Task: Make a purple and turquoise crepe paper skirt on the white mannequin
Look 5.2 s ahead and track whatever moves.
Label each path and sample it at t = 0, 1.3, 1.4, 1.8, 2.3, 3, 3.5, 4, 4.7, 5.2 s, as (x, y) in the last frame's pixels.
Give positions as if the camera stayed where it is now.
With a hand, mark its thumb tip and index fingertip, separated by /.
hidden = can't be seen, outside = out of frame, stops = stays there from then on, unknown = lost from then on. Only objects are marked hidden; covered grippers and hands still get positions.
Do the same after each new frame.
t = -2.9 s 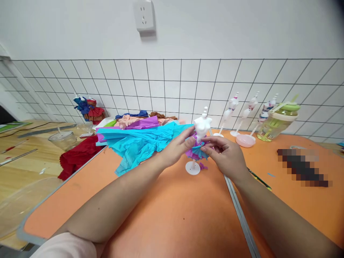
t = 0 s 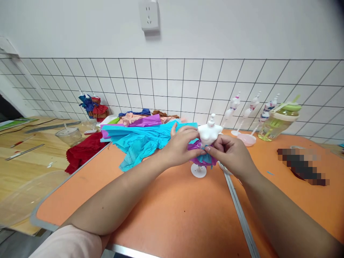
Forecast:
white mannequin with purple skirt: (206, 147) (196, 145) (196, 145) (195, 146) (201, 146) (208, 139) (205, 136) (208, 129) (209, 123) (210, 124)
small pleated turquoise paper piece: (206, 156) (189, 151) (188, 152) (187, 153) (199, 155) (205, 146) (205, 136) (205, 132) (208, 127) (208, 128)
left hand: (206, 152)/(203, 143) (198, 141)/(203, 130) (196, 142)/(203, 130) (191, 144)/(197, 132) (204, 146)/(203, 130) (201, 168)/(201, 161) (201, 161)/(201, 158) (203, 149)/(201, 149) (202, 146)/(203, 141) (168, 150)/(170, 150)
right hand: (206, 149)/(225, 153) (207, 146)/(206, 147) (206, 149)/(207, 149) (202, 150)/(201, 147) (199, 150)/(200, 138) (207, 142)/(209, 133) (222, 133)/(225, 123) (186, 182)/(184, 184) (190, 172)/(189, 174) (191, 173)/(189, 175)

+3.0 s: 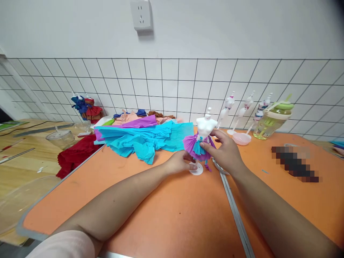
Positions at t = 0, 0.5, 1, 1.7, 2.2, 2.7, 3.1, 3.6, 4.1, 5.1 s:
white mannequin with purple skirt: (202, 140) (200, 137) (203, 130) (205, 124) stops
small pleated turquoise paper piece: (199, 148) (200, 137) (200, 133) (204, 128) stops
large turquoise crepe paper sheet: (143, 139) (143, 139) (143, 139) (143, 139) (143, 139) (146, 133) (145, 135) (145, 135) (143, 136) (154, 154)
left hand: (197, 169)/(197, 162) (197, 163)/(197, 160) (199, 150)/(197, 150) (199, 147)/(199, 142) (163, 151)/(166, 151) (160, 142)/(161, 140) (158, 148)/(157, 142) (153, 148)/(158, 143) (155, 150)/(150, 142) (163, 157)/(158, 150)
right hand: (202, 143)/(204, 134) (216, 134)/(219, 124) (181, 184)/(180, 186) (186, 174)/(184, 175) (187, 175)/(185, 176) (189, 173)/(186, 175) (190, 173)/(186, 175) (190, 171)/(187, 172) (184, 173)/(180, 163) (184, 211)/(170, 200)

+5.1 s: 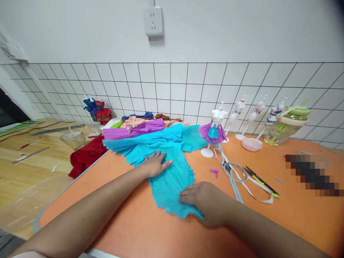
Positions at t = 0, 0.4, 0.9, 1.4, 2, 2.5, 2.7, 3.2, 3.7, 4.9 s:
small black thread snips: (252, 173) (252, 173) (249, 170) (250, 163) (196, 159) (196, 160) (197, 160) (196, 164) stops
left hand: (171, 160)/(166, 153) (183, 175)/(181, 160) (184, 186)/(182, 165) (186, 197)/(190, 182) (183, 184)/(190, 179) (190, 194)/(193, 186) (189, 193)/(192, 183) (190, 197)/(195, 182) (192, 198)/(196, 184) (192, 198)/(196, 186)
right hand: (193, 217)/(179, 205) outside/(163, 219) (246, 169)/(255, 176) (246, 166)/(250, 169) (196, 155)/(199, 160) (193, 152)/(198, 161) (193, 156)/(199, 165) (196, 159)/(200, 166) (196, 158)/(201, 166) (199, 160)/(203, 168)

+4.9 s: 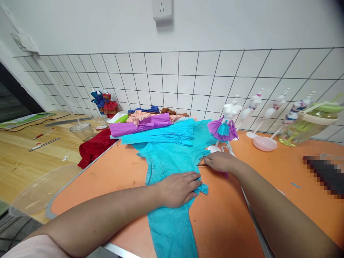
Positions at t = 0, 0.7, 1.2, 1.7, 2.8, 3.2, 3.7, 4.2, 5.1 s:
small black thread snips: (203, 164) (196, 166) (197, 167) (191, 168) (186, 171) (188, 166) (189, 160) stops
left hand: (198, 197)/(203, 184) (199, 197)/(204, 186) (199, 198)/(205, 187) (199, 198)/(205, 187) (185, 185)/(173, 180) (163, 163)/(160, 159) (174, 161)/(179, 162) (180, 166)/(181, 161) (182, 161)/(183, 152)
right hand: (206, 158)/(210, 166) (198, 160)/(203, 168) (200, 161)/(205, 168) (192, 161)/(199, 169) (189, 164)/(194, 168) (190, 159)/(195, 168) (191, 155)/(192, 164) (193, 154)/(194, 167) (191, 154)/(192, 167)

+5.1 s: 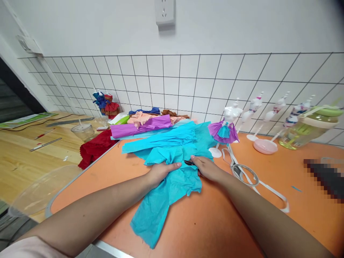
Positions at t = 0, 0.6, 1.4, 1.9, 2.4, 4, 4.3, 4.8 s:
left hand: (183, 163)/(184, 154) (186, 167)/(186, 154) (189, 171)/(187, 155) (181, 171)/(184, 155) (184, 174)/(188, 166) (186, 172)/(187, 171) (188, 174)/(188, 169) (188, 174)/(190, 162)

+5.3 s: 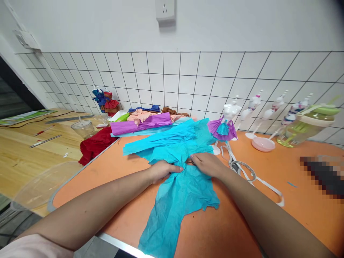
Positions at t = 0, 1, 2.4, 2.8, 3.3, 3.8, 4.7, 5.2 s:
large turquoise crepe paper sheet: (174, 153) (174, 154) (175, 153) (175, 153) (175, 153) (175, 153) (162, 131) (165, 127)
small black thread snips: (190, 163) (187, 164) (187, 166) (185, 166) (185, 166) (184, 168) (198, 171) (191, 178)
angular turquoise crepe paper piece: hidden hidden hidden hidden hidden hidden (183, 183) (177, 179)
left hand: (185, 170)/(188, 161) (188, 169)/(188, 158) (189, 177)/(178, 176) (188, 177)/(176, 175) unknown
right hand: (192, 156)/(192, 165) (187, 157)/(191, 165) (187, 159)/(188, 168) (184, 160)/(190, 170) (185, 160)/(191, 170) (185, 161)/(191, 170) (197, 176)/(195, 163) (193, 193)/(187, 170)

